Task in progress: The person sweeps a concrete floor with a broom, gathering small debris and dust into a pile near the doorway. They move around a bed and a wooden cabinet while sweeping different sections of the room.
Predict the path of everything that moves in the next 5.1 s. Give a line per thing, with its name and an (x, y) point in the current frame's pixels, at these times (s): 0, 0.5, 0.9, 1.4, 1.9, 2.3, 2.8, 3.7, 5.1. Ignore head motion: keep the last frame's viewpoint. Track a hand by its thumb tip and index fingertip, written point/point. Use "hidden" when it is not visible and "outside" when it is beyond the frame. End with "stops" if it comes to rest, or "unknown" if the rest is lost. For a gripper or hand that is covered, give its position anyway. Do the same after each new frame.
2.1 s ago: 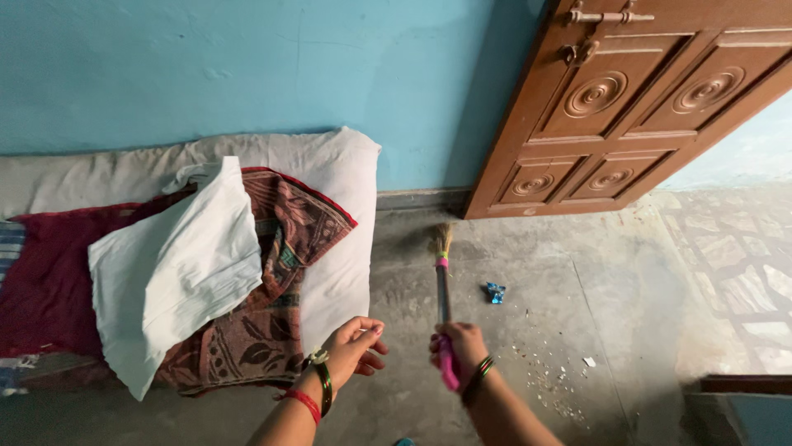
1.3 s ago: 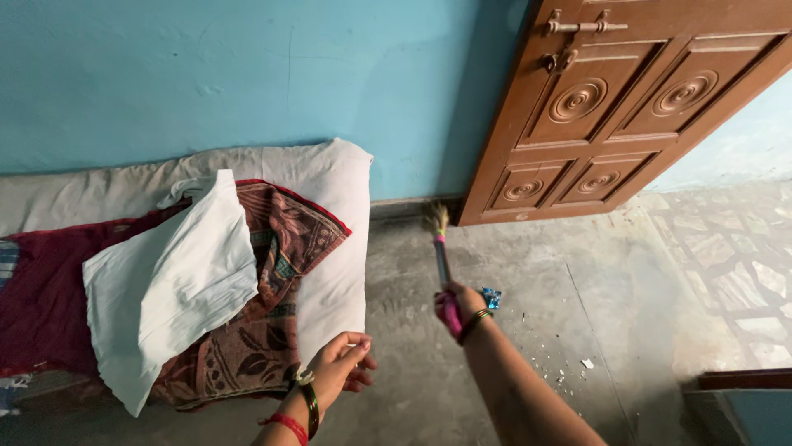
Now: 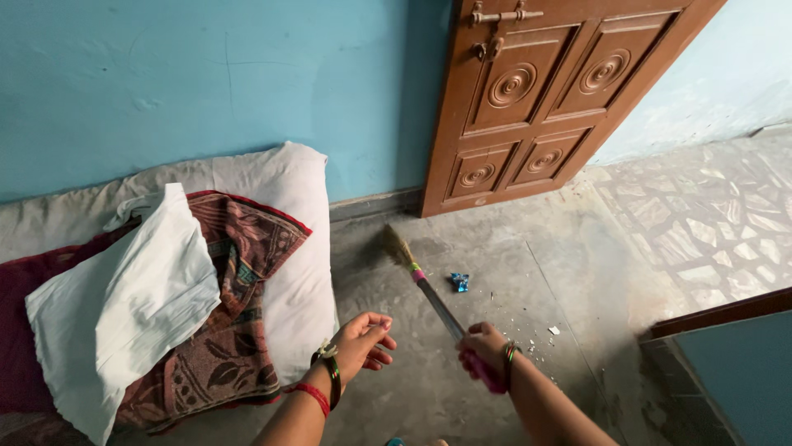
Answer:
grass broom with pink handle: (437, 304) (484, 300) (468, 332) (477, 335) (511, 389) (522, 414) (555, 427) outside (486, 311)
left hand: (385, 321)/(389, 327) (367, 344)/(372, 349) (411, 327)/(414, 334) (434, 337)/(435, 342) (446, 365)/(447, 369) (479, 393)/(479, 395) (508, 422)/(503, 421) (509, 420)/(504, 419) (501, 344)/(489, 360)
right hand: (457, 345)/(460, 345) (477, 339)/(484, 346) (491, 384)/(494, 383) (526, 421)/(529, 403) outside outside outside outside (452, 371)/(473, 369)

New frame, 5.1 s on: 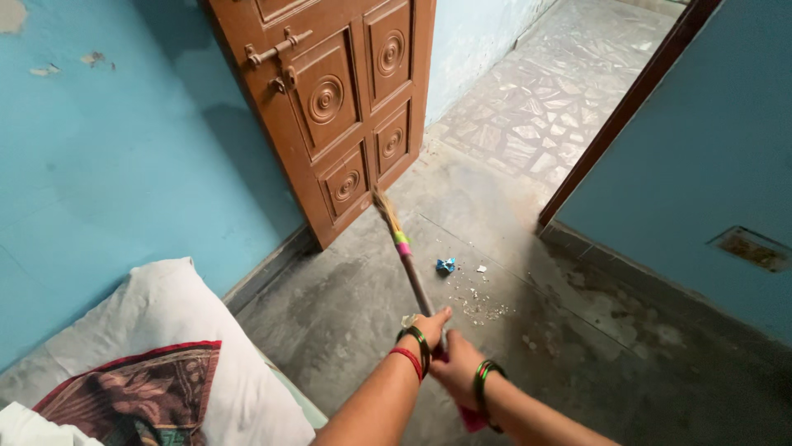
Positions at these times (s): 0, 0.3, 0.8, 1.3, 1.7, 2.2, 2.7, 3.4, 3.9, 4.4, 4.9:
grass broom with pink handle: (418, 291) (379, 291) (373, 359) (369, 323) (355, 340) (355, 319) (390, 402) (381, 316) (408, 361) (413, 345) (419, 327)
left hand: (447, 309)/(446, 327) (383, 331)/(385, 339) (333, 362)/(336, 351) (337, 342)/(337, 333) (331, 354)/(320, 340) (327, 337)/(326, 328) (367, 412)/(363, 390) (364, 334)/(352, 324) (384, 371)/(379, 359) (398, 355)/(385, 347) (402, 332)/(389, 345)
right hand: (423, 361)/(438, 346) (441, 348)/(444, 329) (519, 396)/(529, 394) (524, 411)/(530, 403) (520, 409)/(527, 402) (519, 420)/(527, 412) (541, 422)/(550, 413) (544, 434)/(550, 426) (546, 420)/(552, 415) (563, 388)/(566, 382) (592, 370)/(589, 373)

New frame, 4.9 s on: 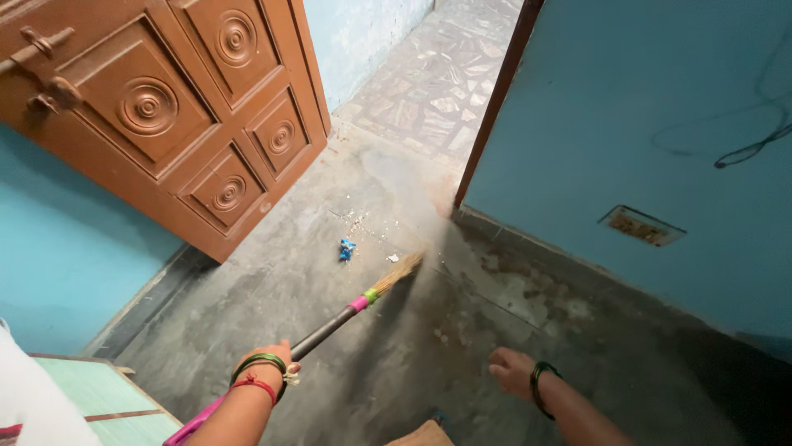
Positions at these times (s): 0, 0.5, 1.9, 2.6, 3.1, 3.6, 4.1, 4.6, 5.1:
grass broom with pink handle: (312, 341) (373, 366) (372, 292) (420, 255) (316, 287) (407, 298) (362, 268) (354, 247) (357, 254)
left hand: (289, 351)/(279, 365) (348, 383)/(335, 371) (354, 309)/(345, 298) (395, 263)/(384, 258) (304, 306)/(289, 295) (386, 303)/(381, 317) (353, 284)/(336, 282) (348, 266)/(332, 267) (349, 273)/(335, 272)
right hand: (490, 366)/(491, 366) (506, 360)/(507, 356) (486, 321)/(489, 312) (552, 298)/(554, 291) (517, 281)/(515, 275) (541, 295)/(539, 288) (528, 294)/(526, 292) (509, 294)/(509, 291) (498, 298)/(500, 297)

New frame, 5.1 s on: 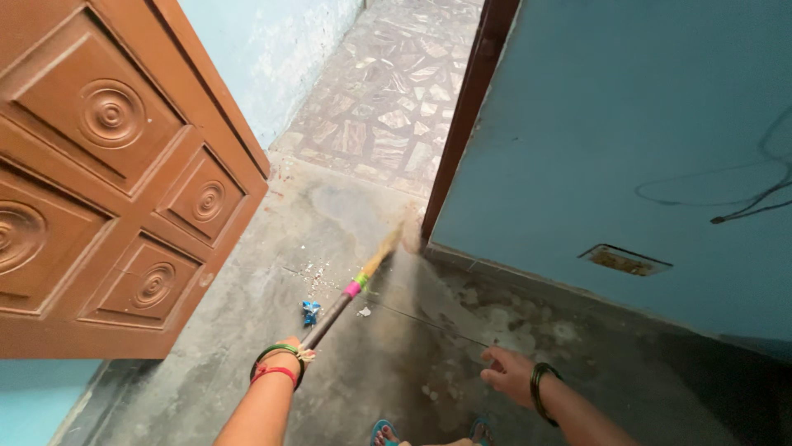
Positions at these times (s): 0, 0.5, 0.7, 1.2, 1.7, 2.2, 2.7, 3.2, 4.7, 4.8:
grass broom with pink handle: (319, 330) (306, 376) (293, 357) (231, 384) (213, 354) (250, 381) (291, 337) (370, 299) (376, 360) (373, 346)
left hand: (314, 356)/(297, 356) (287, 401)/(270, 391) (276, 390)/(259, 381) (209, 407)/(199, 385) (198, 377)/(184, 364) (228, 402)/(218, 381) (287, 373)/(285, 382) (379, 308)/(395, 309) outside/(352, 433) outside/(346, 444)
right hand: (484, 372)/(485, 362) (460, 352)/(463, 339) (461, 361)/(464, 349) (443, 353)/(446, 340) (448, 354)/(450, 340) (449, 357)/(452, 346) (404, 351)/(404, 352) (397, 331)/(393, 337) (421, 359)/(418, 359) (416, 354)/(417, 354)

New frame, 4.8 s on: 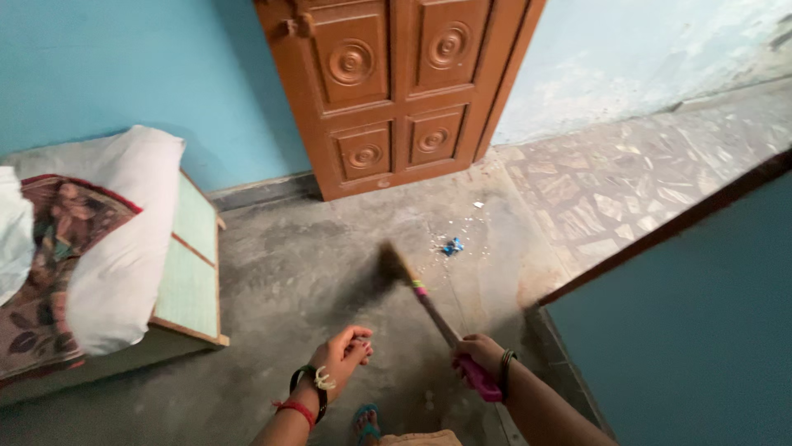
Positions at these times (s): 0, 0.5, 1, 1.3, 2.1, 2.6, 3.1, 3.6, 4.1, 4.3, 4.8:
grass broom with pink handle: (433, 315) (349, 306) (395, 286) (348, 274) (404, 265) (457, 289) (459, 304) (469, 322) (480, 340) (468, 360) (517, 363)
left hand: (366, 344)/(369, 337) (329, 335)/(331, 329) (310, 325)/(313, 319) (315, 308)/(319, 301) (311, 280)/(317, 273) (340, 300)/(346, 295) (371, 305)/(378, 300) (407, 322)/(411, 315) (433, 322)/(437, 318) (447, 335)/(454, 330) (452, 330)/(453, 326)
right hand: (454, 351)/(454, 353) (373, 333)/(380, 318) (396, 321)/(404, 317) (369, 302)/(371, 299) (414, 290)/(417, 291) (459, 313)/(461, 317) (468, 337)/(470, 342) (485, 362)/(485, 365) (511, 385)/(510, 371) (501, 406)/(500, 395) (542, 414)/(541, 394)

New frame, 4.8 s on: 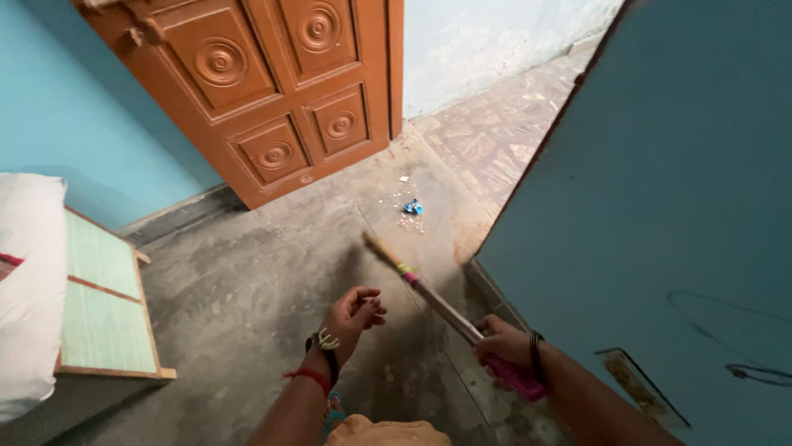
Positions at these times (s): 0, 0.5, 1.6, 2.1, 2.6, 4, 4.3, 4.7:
grass broom with pink handle: (448, 313) (471, 327) (433, 305) (331, 295) (375, 259) (362, 202) (339, 208) (324, 219)
left hand: (374, 299)/(378, 295) (376, 300)/(381, 294) (344, 288)/(350, 282) (288, 266)/(297, 261) (276, 267)/(285, 263) (260, 136)/(257, 125) (207, 101)/(211, 80) (169, 62)/(178, 25)
right hand: (475, 352)/(475, 335) (498, 377)/(498, 349) (445, 348)/(451, 334) (363, 326)/(366, 307) (386, 297)/(398, 283) (376, 217)/(377, 224) (349, 224)/(352, 234) (327, 232)/(327, 241)

